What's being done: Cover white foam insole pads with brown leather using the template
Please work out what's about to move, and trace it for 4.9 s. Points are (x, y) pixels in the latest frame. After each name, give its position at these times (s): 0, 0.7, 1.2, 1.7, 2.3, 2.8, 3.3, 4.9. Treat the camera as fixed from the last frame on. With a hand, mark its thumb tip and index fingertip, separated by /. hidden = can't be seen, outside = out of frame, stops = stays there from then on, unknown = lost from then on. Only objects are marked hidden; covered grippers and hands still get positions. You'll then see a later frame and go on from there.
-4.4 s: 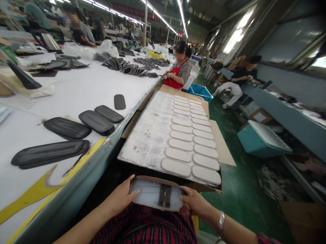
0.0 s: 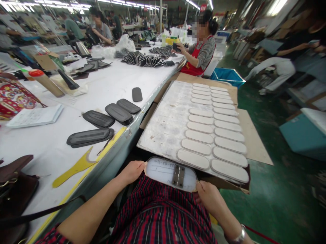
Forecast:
left hand: (146, 162)/(144, 173) (147, 167)/(145, 173) (147, 166)/(147, 171) (144, 165)/(143, 171) (149, 164)/(144, 170) (153, 160)/(150, 157) unknown
right hand: (197, 182)/(196, 193) (198, 184)/(195, 193) (197, 180)/(196, 191) (197, 179)/(199, 190) (199, 180)/(198, 190) (196, 177)/(199, 178) (196, 173)/(198, 179) (250, 167)/(249, 168)

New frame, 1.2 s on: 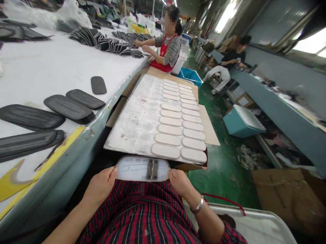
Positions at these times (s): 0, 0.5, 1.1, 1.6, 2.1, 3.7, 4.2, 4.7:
brown leather piece: (143, 170) (145, 173) (144, 174) (144, 173) (143, 171) (144, 171) (144, 171) (148, 180)
white oval foam pad: (194, 155) (194, 155) (194, 155) (194, 155) (194, 155) (194, 155) (179, 162) (151, 177)
left hand: (117, 170)/(118, 174) (113, 169)/(112, 176) (119, 166)/(113, 175) (124, 162)/(121, 158) unknown
right hand: (170, 171)/(170, 181) (170, 170)/(172, 179) (171, 170)/(171, 179) (169, 168)/(172, 169) (169, 165)/(171, 170) (208, 150)/(207, 152) unknown

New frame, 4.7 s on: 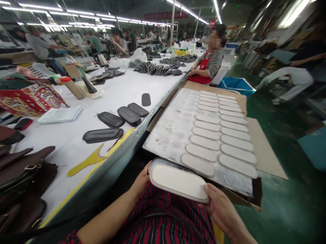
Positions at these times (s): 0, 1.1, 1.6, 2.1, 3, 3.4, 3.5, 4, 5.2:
brown leather piece: (176, 183) (174, 178) (171, 175) stops
white oval foam pad: (179, 182) (175, 175) (172, 174) stops
left hand: (157, 173)/(155, 160) (155, 167)/(154, 161) (172, 183)/(180, 172) (183, 200)/(193, 183) (183, 187)/(194, 183) (185, 189)/(193, 184) (185, 190)/(193, 184) (189, 199)/(193, 182) (154, 161)/(151, 162)
right hand: (201, 186)/(198, 184) (193, 177)/(193, 181) (194, 177)/(194, 180) (232, 168)/(232, 158) (198, 171)/(201, 180) (208, 176)/(207, 183) (205, 180)/(206, 188) (201, 181)/(201, 188) (195, 179)/(200, 186)

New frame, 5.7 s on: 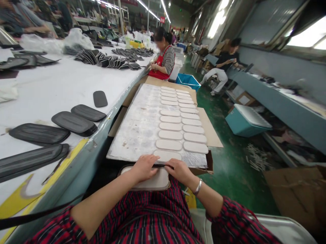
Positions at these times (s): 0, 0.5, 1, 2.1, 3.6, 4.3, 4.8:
white oval foam pad: (145, 178) (146, 179) (144, 180) (145, 181) (145, 181) (142, 180) (139, 177)
left hand: (156, 169)/(160, 159) (156, 172)/(162, 168) (128, 175)/(135, 166) (141, 189)/(142, 175) (152, 194)/(153, 191) (124, 196)/(113, 169) (127, 185)/(119, 168)
right hand: (167, 167)/(164, 167) (167, 173)/(165, 172) (143, 165)/(139, 168) (147, 166)/(144, 167) (163, 191)/(162, 193) (153, 197)/(151, 164) (132, 192)/(132, 160)

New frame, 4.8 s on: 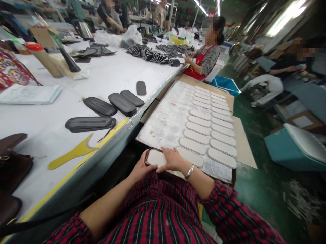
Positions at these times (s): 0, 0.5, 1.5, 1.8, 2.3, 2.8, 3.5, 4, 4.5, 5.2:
brown leather piece: (165, 165) (170, 173) (169, 167) (166, 165) (164, 165) (165, 165) (166, 165) (166, 164) (169, 168) (170, 171)
white oval foam pad: (165, 162) (171, 168) (169, 165) (166, 163) (165, 164) (165, 164) (166, 164) (167, 163) (169, 166) (170, 169)
yellow forked plastic tool: (74, 152) (74, 152) (200, 185) (195, 176) (194, 175) (193, 177) (194, 184) (191, 175) (190, 164) (161, 154)
left hand: (155, 165)/(149, 149) (111, 156)/(97, 143) (186, 194)/(185, 172) (183, 187)/(189, 162) (183, 185)/(190, 159) (183, 186)/(188, 163) (187, 193)/(193, 160) (185, 183)/(193, 157) (142, 149)/(143, 143) (143, 148)/(153, 151)
right hand: (157, 172)/(160, 147) (161, 165)/(165, 148) (206, 172)/(199, 171) (201, 167)/(200, 176) (197, 161)/(195, 167) (194, 167)/(195, 171) (197, 170)/(195, 176) (194, 164)/(193, 168) (187, 153)/(189, 159) (150, 145)/(155, 148)

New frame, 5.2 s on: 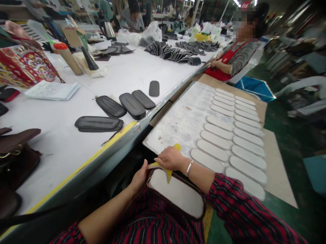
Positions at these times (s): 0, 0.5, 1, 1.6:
yellow forked plastic tool: (169, 164) (174, 175) outside (138, 209)
left hand: (147, 161)/(159, 165) (160, 175)/(166, 169) (159, 171)/(165, 168) (144, 160)/(161, 164)
right hand: (155, 160)/(162, 162) (162, 169)/(169, 172) (192, 240)/(187, 229) (143, 197)/(139, 200)

